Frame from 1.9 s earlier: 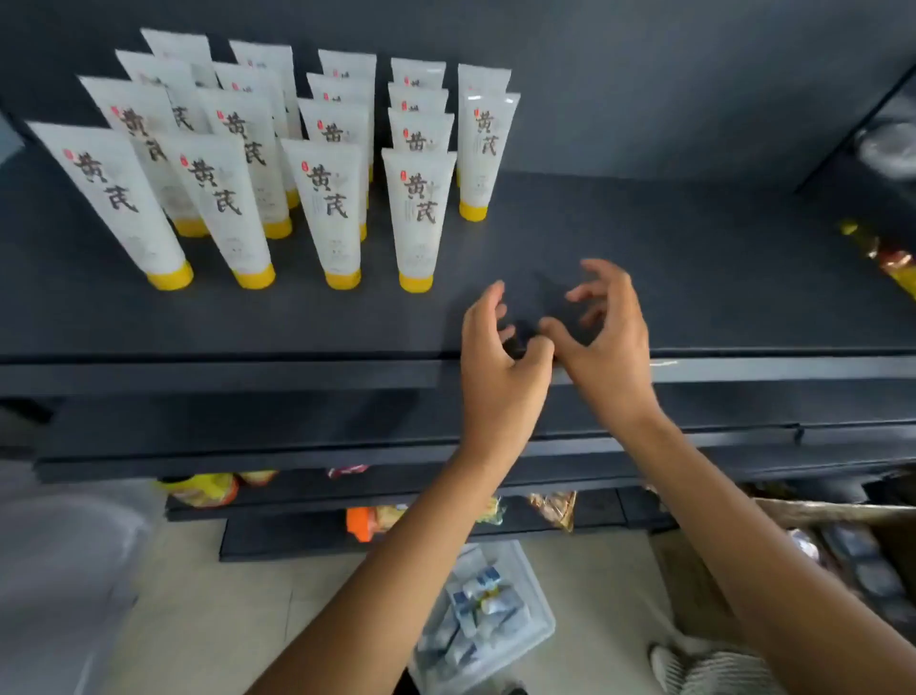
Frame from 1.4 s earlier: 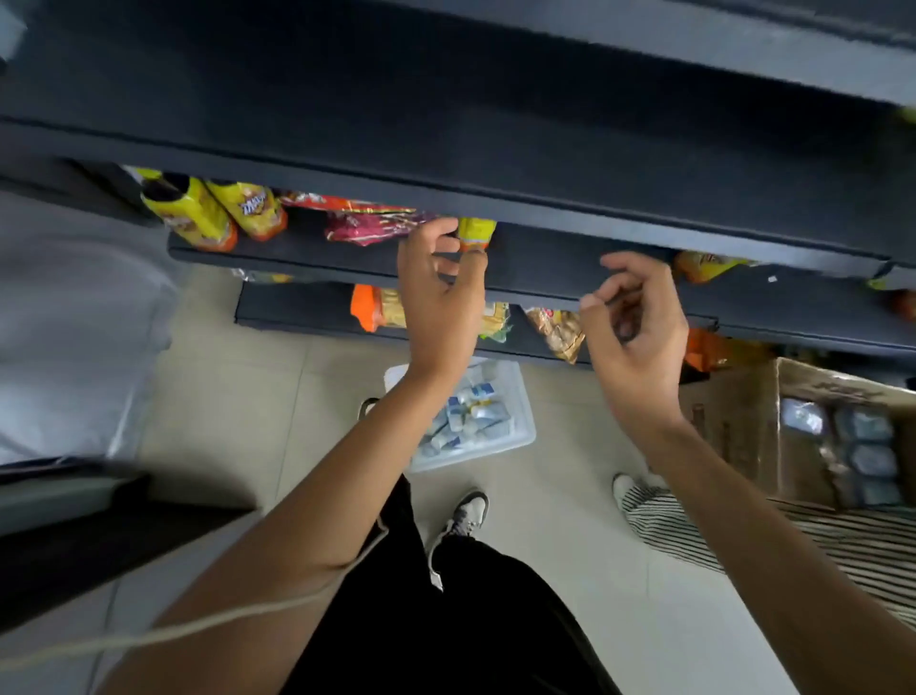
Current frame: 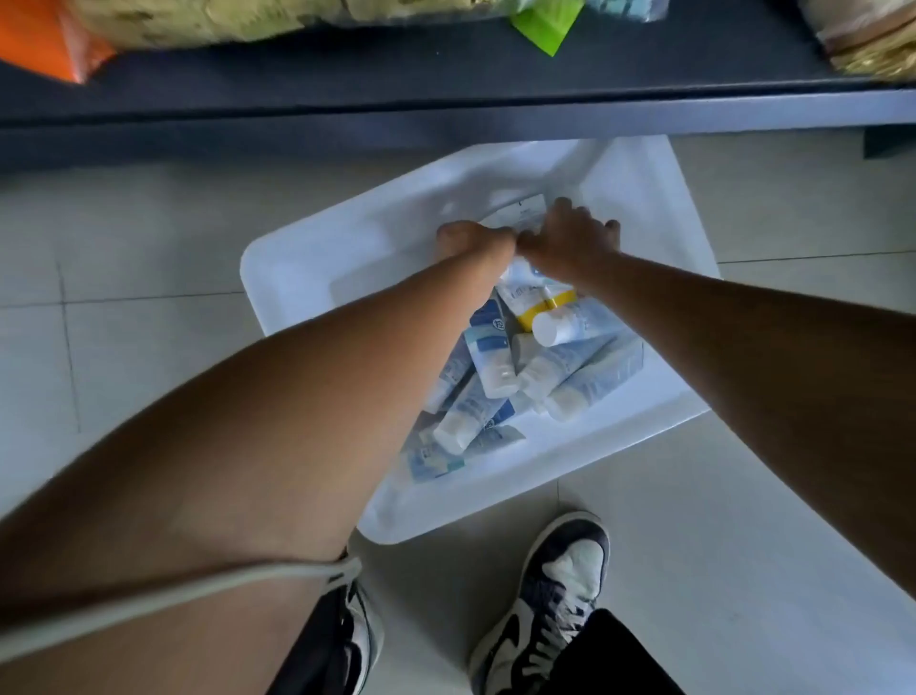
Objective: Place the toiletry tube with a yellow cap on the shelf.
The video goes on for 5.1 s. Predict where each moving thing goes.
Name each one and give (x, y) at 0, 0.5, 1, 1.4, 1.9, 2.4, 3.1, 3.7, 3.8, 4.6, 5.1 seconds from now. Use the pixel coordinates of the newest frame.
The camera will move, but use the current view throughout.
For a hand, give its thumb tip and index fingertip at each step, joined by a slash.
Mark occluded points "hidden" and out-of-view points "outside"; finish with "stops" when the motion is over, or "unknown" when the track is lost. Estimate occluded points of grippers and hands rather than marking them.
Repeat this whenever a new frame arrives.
white tube with yellow cap: hidden (510, 247) (522, 262) hidden hidden hidden hidden hidden hidden hidden hidden
left hand: (505, 242)/(477, 243) (512, 259)/(500, 257) (530, 201)/(520, 223) unknown
right hand: (517, 232)/(555, 217) (518, 271)/(530, 251) (557, 206)/(565, 206) unknown

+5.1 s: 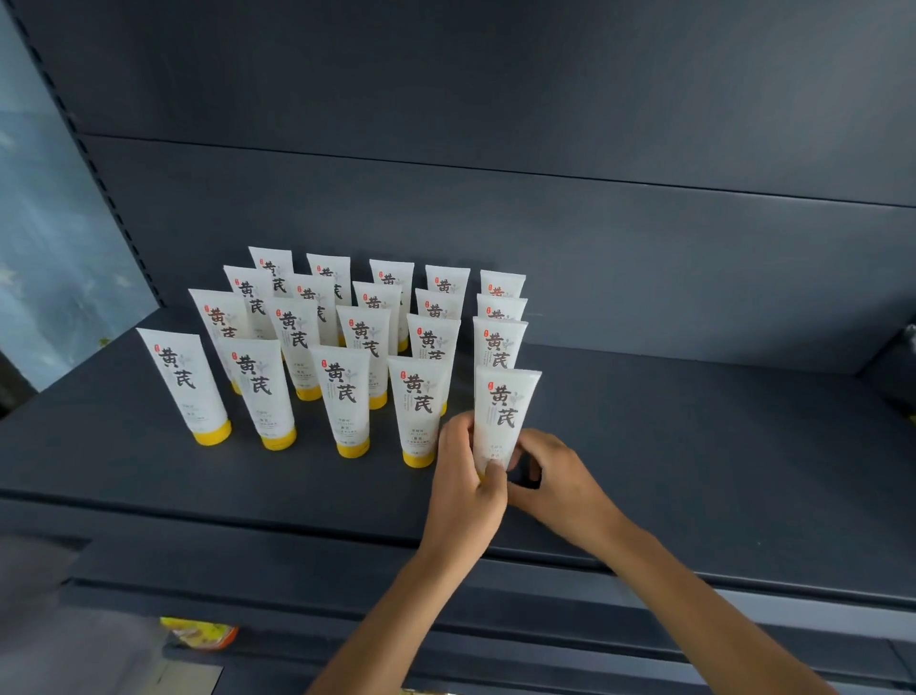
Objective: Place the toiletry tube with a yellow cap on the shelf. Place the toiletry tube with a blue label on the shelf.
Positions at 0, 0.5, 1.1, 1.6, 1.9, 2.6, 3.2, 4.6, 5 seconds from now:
white tube with yellow cap: (499, 421) (498, 412) (497, 411) (495, 409) (483, 412) stops
left hand: (493, 462)/(497, 420) (490, 458)/(491, 414) (488, 459)/(484, 419) (496, 469)/(490, 433) (498, 486)/(462, 437) outside outside outside outside
right hand: (493, 480)/(492, 460) (491, 458)/(501, 447) (488, 461)/(499, 450) (496, 477)/(507, 447) (523, 517)/(541, 475) outside outside outside outside

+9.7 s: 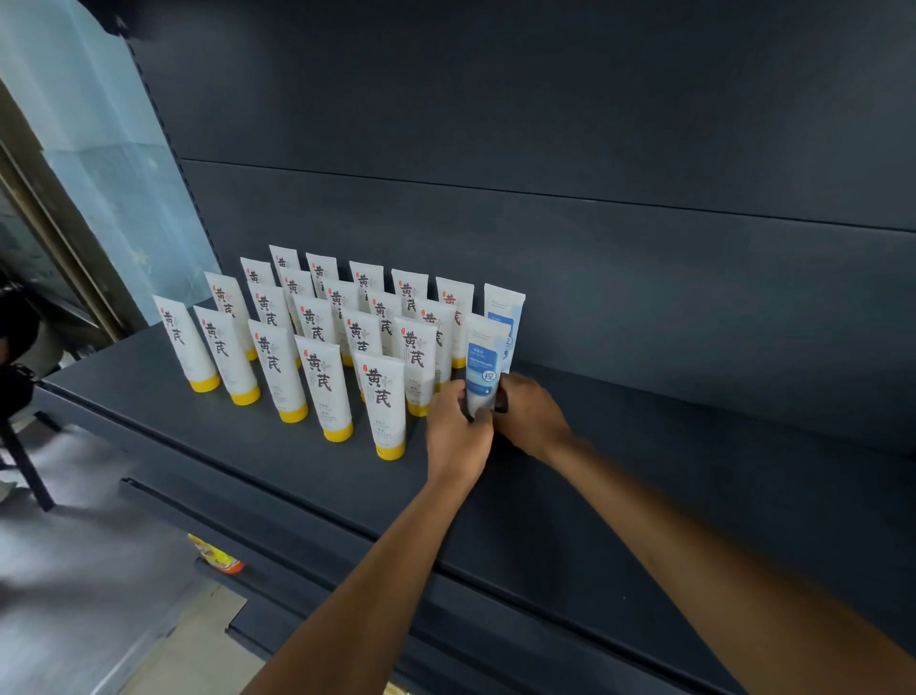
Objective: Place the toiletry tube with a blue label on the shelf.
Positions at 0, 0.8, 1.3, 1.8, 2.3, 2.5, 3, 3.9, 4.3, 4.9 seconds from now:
white tube with blue label: (484, 367) (484, 359) (501, 344) stops
left hand: (482, 409)/(483, 392) (481, 419)/(482, 395) (430, 497)/(426, 454) outside outside outside outside outside outside outside
right hand: (478, 409)/(483, 395) (477, 413)/(497, 405) (473, 493)/(509, 456) outside outside outside outside outside outside outside

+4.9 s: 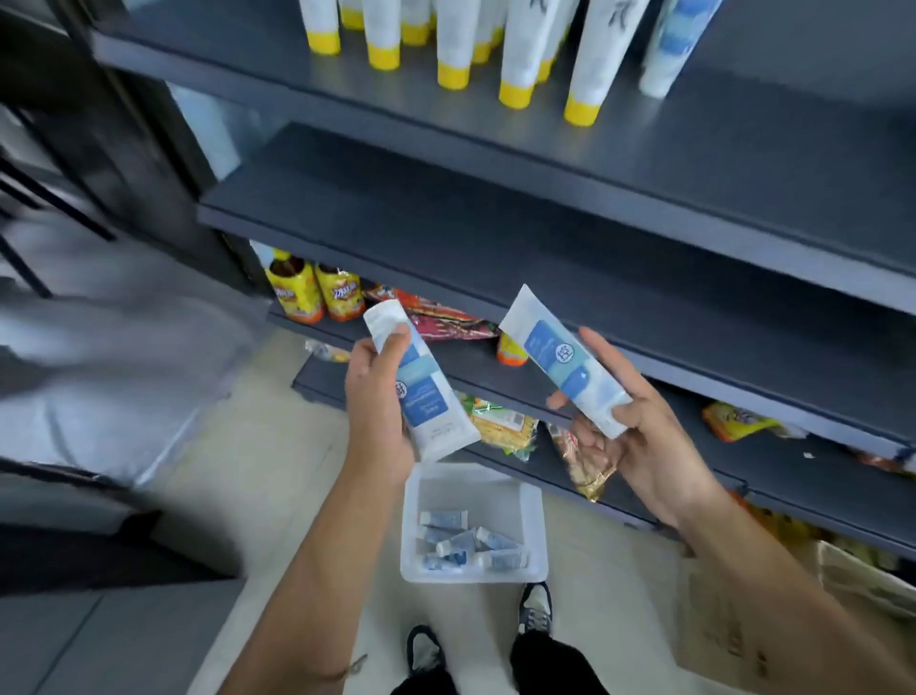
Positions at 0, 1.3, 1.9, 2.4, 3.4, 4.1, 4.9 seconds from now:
white tube with blue label: (419, 384) (581, 106) (537, 101) (563, 76) (611, 51) (701, 55) (679, 57)
white tube with blue label: (565, 361) (821, 47) (758, 25) (714, 9) (704, 19) outside outside
left hand: (407, 322)/(401, 341) (559, 126)/(547, 132) (554, 125)/(530, 101) (580, 117)/(551, 68) (639, 82)/(597, 48) (711, 105)/(690, 53) (672, 101)/(665, 75)
right hand: (613, 416)/(579, 340) (778, 112)/(747, 99) (691, 104)/(690, 67) (677, 89)/(687, 31) (658, 109)/(663, 86) (671, 149)/(673, 108) (656, 129)/(665, 127)

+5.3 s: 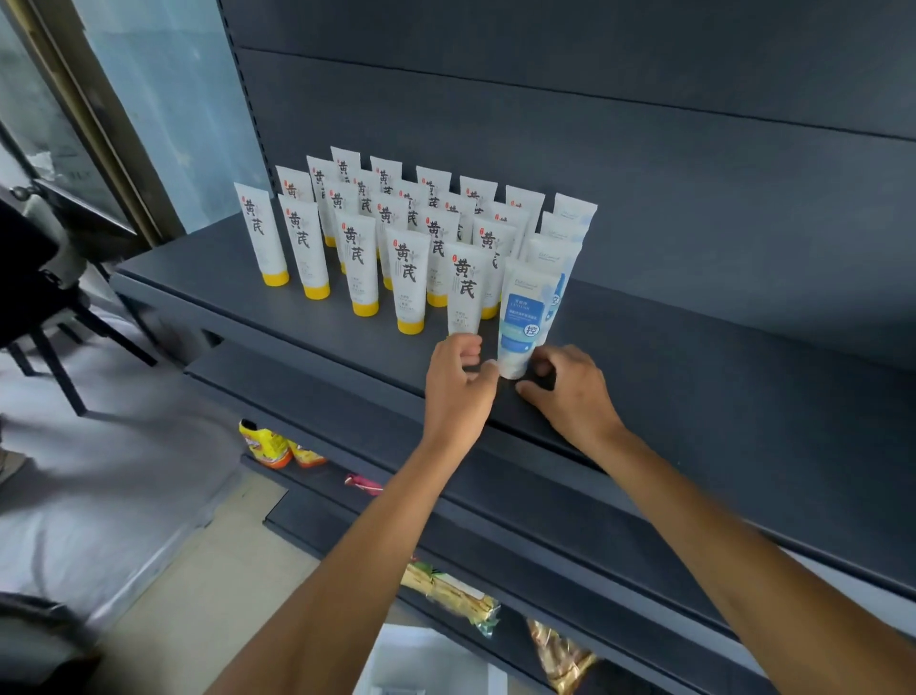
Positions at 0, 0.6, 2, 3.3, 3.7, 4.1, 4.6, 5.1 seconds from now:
white tube with blue label: hidden hidden outside (330, 614) (348, 531) (446, 410) (558, 358) (595, 353)
white tube with blue label: hidden outside outside (481, 674) (596, 595) (707, 462) (750, 274) (655, 238)
left hand: (488, 363)/(481, 339) (309, 620)/(309, 594) outside (350, 645)/(364, 612) (372, 578)/(389, 529) (472, 452)/(485, 413) (578, 391)/(572, 342) (618, 384)/(603, 346)
right hand: (520, 386)/(531, 369) (500, 613)/(509, 585) outside outside/(499, 638) (637, 640)/(650, 525) (742, 485)/(730, 425) (692, 331)/(701, 299) (609, 295)/(626, 263)

